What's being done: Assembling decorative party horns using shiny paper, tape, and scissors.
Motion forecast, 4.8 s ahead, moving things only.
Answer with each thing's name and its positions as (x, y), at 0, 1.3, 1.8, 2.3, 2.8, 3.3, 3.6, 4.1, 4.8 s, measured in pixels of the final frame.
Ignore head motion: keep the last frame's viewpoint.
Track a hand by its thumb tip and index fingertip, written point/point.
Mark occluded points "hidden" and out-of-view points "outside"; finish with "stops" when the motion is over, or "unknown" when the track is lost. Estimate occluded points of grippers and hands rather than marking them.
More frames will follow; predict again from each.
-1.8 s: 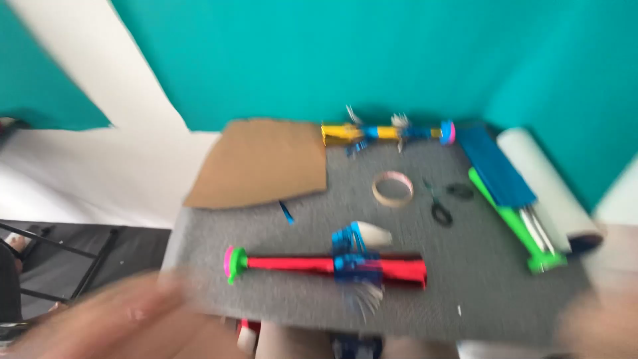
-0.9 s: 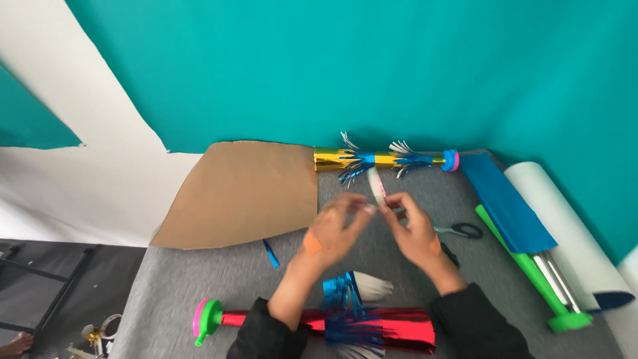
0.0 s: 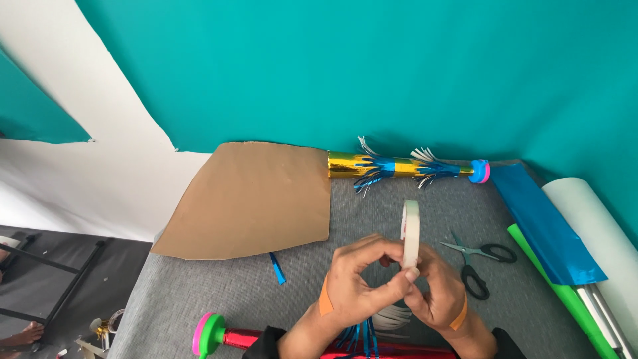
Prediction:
roll of clear tape: (410, 234) (404, 234) (388, 237) (387, 236) (387, 236) (375, 236) (382, 240) (392, 240) (395, 241)
left hand: (413, 270)/(412, 264) (406, 258)/(414, 250) (390, 245)/(398, 237) (391, 247)/(397, 242) (385, 239)/(394, 238) (371, 224)/(387, 229) (385, 236)/(397, 239) (391, 246)/(404, 248) (403, 260)/(414, 259)
right hand: (409, 285)/(403, 262) (414, 271)/(407, 268) (401, 275)/(392, 272) (403, 272)/(396, 278) (402, 271)/(393, 279) (395, 270)/(384, 270) (396, 273)/(388, 280) (409, 270)/(400, 281) (414, 267)/(405, 290)

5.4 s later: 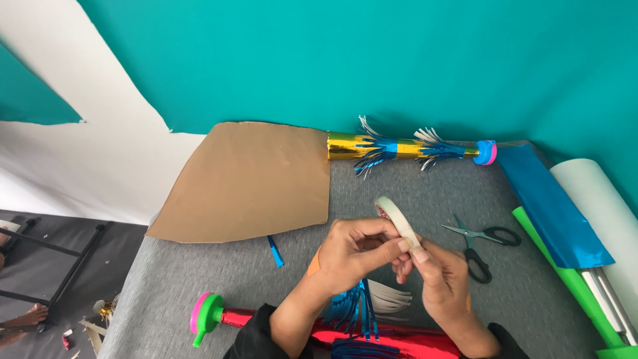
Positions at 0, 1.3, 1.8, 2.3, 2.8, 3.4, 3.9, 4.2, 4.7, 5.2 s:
roll of clear tape: (398, 224) (418, 216) (410, 218) (414, 216) (407, 220) (406, 222) (396, 220) (370, 230) (368, 241) (362, 244)
black-handled scissors: (477, 240) (477, 240) (477, 240) (477, 240) (477, 240) (477, 240) (477, 240) (477, 240) (477, 240) (455, 236)
red foil party horn: (324, 332) (330, 328) (322, 310) (337, 316) (337, 318) (332, 316) stops
left hand: (408, 245)/(415, 249) (402, 240)/(409, 226) (359, 206)/(359, 206) (409, 233)/(408, 226) (395, 232)/(398, 225) (392, 227)/(401, 212) (392, 226)/(393, 221) (358, 205)/(362, 203) (359, 203)/(357, 199) (365, 206)/(360, 201)
right hand: (418, 250)/(406, 274) (420, 248)/(417, 257) (413, 248)/(411, 258) (417, 243)/(413, 251) (405, 250)/(407, 258) (408, 244)/(403, 253) (399, 247)/(392, 254) (375, 254)/(369, 254) (461, 250)/(467, 221) (468, 254)/(461, 231)

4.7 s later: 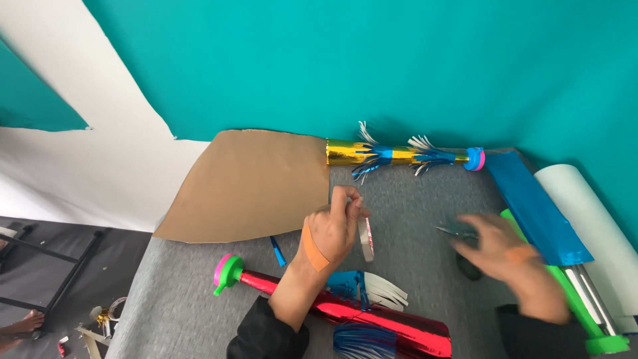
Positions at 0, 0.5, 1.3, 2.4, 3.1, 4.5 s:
black-handled scissors: (461, 238) (448, 235) (406, 236) (434, 228) (449, 232) (449, 232)
left hand: (358, 203)/(356, 200) (363, 206)/(359, 202) (369, 211)/(372, 202) (365, 211)/(368, 206) (405, 246)/(400, 225) (380, 222)/(375, 210)
right hand: (454, 250)/(459, 223) (461, 254)/(453, 232) (406, 263)/(396, 224) (428, 248)/(423, 223) (411, 227)/(393, 220) (359, 276)/(359, 284)

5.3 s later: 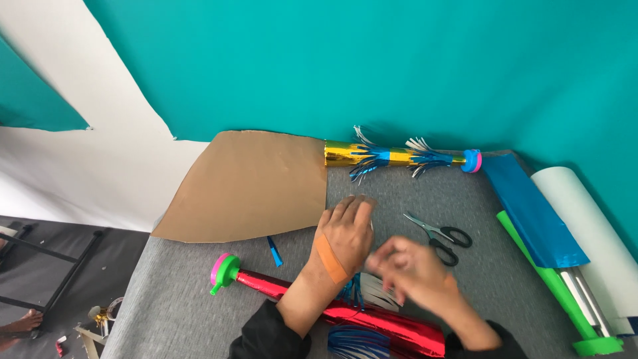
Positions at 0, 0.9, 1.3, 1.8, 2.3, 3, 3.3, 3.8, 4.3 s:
roll of clear tape: (371, 229) (377, 216) (391, 205) (397, 205) (394, 209) (396, 211) stops
left hand: (363, 218)/(371, 204) (358, 201)/(360, 195) (387, 228)/(389, 218) (392, 234)/(392, 226) (390, 234)/(390, 227) (386, 229)/(385, 233) (386, 232)/(387, 232) (387, 233)/(388, 233) (380, 233)/(389, 231)
right hand: (372, 257)/(379, 263) (377, 247)/(373, 233) (383, 244)/(381, 235) (387, 245)/(384, 235) (390, 246)/(385, 236) (382, 250)/(379, 236) (382, 249)/(379, 230) stops

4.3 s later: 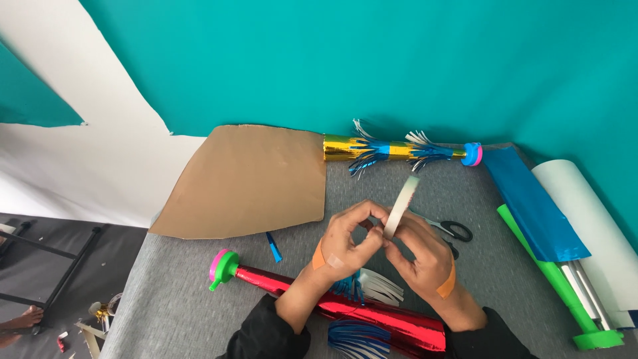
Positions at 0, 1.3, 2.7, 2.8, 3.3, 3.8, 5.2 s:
roll of clear tape: (401, 207) (406, 205) (385, 235) stops
left hand: (379, 229)/(389, 227) (395, 230)/(403, 220) (374, 227)/(372, 228) stops
right hand: (385, 242)/(381, 229) (409, 235)/(396, 235) (407, 254)/(392, 265) (406, 254)/(393, 265) (407, 255)/(393, 266) (410, 256)/(395, 269) (411, 255)/(399, 270)

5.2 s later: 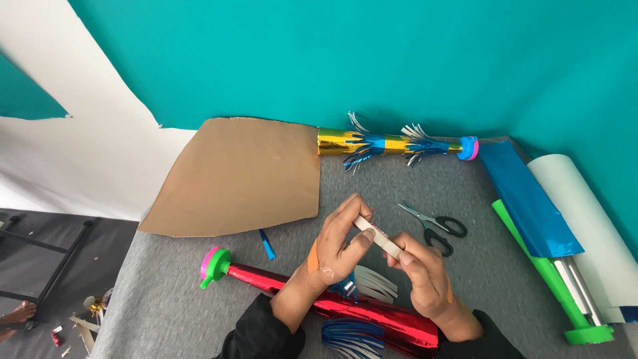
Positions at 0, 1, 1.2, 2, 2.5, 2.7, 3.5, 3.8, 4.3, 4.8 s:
roll of clear tape: (379, 237) (377, 237) (377, 237) (380, 240) (393, 207) (397, 205) (381, 216) (370, 224) (382, 216) (365, 212)
left hand: (369, 229)/(366, 230) (367, 229)/(364, 230) (366, 229)/(363, 230) (369, 231)/(364, 232) (387, 226)/(388, 206) (389, 223)/(391, 212) (372, 223)/(377, 207) (335, 197)/(339, 197) (384, 223)/(381, 217) (360, 207)/(362, 208)
right hand: (406, 253)/(393, 268) (397, 255)/(390, 269) (395, 258)/(389, 270) (389, 260)/(397, 272) (396, 239)/(386, 220) (398, 236)/(389, 218) (389, 238)/(377, 228) (379, 243)/(365, 235) (385, 237)/(375, 229) (371, 244)/(365, 229)

